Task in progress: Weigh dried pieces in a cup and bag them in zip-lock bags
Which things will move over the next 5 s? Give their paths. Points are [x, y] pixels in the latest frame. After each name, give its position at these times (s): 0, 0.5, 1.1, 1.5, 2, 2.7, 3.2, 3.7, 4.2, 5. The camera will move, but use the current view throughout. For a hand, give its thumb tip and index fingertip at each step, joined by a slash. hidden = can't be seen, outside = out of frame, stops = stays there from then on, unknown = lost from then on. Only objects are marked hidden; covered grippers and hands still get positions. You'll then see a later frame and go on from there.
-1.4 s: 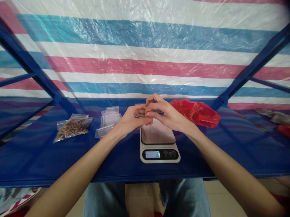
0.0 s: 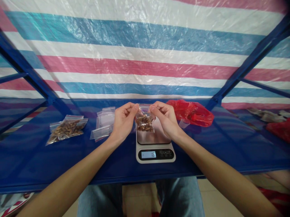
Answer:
left hand: [141, 104]/[141, 112] [137, 103]/[138, 109] [145, 108]/[144, 114] [144, 106]/[143, 111] [146, 109]/[146, 113] [141, 105]/[142, 110] [144, 108]/[144, 110] [146, 111]/[145, 113] [139, 105]/[143, 112] [141, 106]/[139, 108]
right hand: [149, 106]/[151, 114] [148, 106]/[149, 113] [147, 110]/[148, 115] [149, 109]/[149, 114] [148, 110]/[149, 115] [149, 107]/[150, 113] [147, 109]/[149, 114] [148, 112]/[152, 117] [152, 107]/[150, 115] [148, 108]/[150, 112]

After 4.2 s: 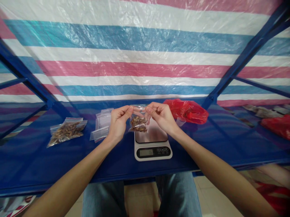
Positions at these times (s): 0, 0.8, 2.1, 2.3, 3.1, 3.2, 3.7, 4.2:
small zip-lock bag of dried pieces: [139, 120] [139, 116] [137, 121] [135, 120] [78, 124] [81, 125] [86, 129] [86, 129]
left hand: [135, 106]/[140, 112] [137, 106]/[136, 108] [138, 109]/[141, 116] [133, 106]/[137, 115] [78, 112]/[81, 108] [83, 112]/[86, 109] [124, 110]/[129, 111] [123, 112]/[128, 116]
right hand: [147, 107]/[146, 114] [144, 108]/[146, 112] [143, 111]/[145, 120] [144, 109]/[143, 118] [166, 99]/[160, 97] [185, 103]/[179, 99] [182, 127]/[180, 127] [176, 128]/[175, 128]

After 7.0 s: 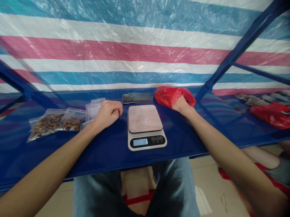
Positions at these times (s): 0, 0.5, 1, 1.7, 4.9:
pinch of brown dried pieces: hidden hidden hidden [188, 83] [140, 115]
left hand: [116, 112]/[120, 117] [115, 112]/[119, 118] [110, 109]/[114, 116] [108, 108]/[112, 114] [114, 113]/[118, 119]

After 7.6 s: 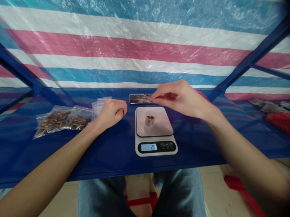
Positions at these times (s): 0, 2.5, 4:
right hand: [153, 102]/[151, 105] [176, 104]/[172, 102] [154, 110]/[152, 112]

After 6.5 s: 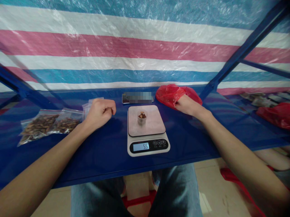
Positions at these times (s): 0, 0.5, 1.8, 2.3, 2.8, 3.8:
left hand: [108, 110]/[113, 117] [109, 110]/[113, 117] [108, 110]/[113, 117] [108, 110]/[113, 117] [117, 107]/[123, 112] [127, 105]/[132, 102]
right hand: [169, 103]/[162, 100] [174, 101]/[166, 97] [195, 83]/[196, 82] [186, 94]/[188, 92] unknown

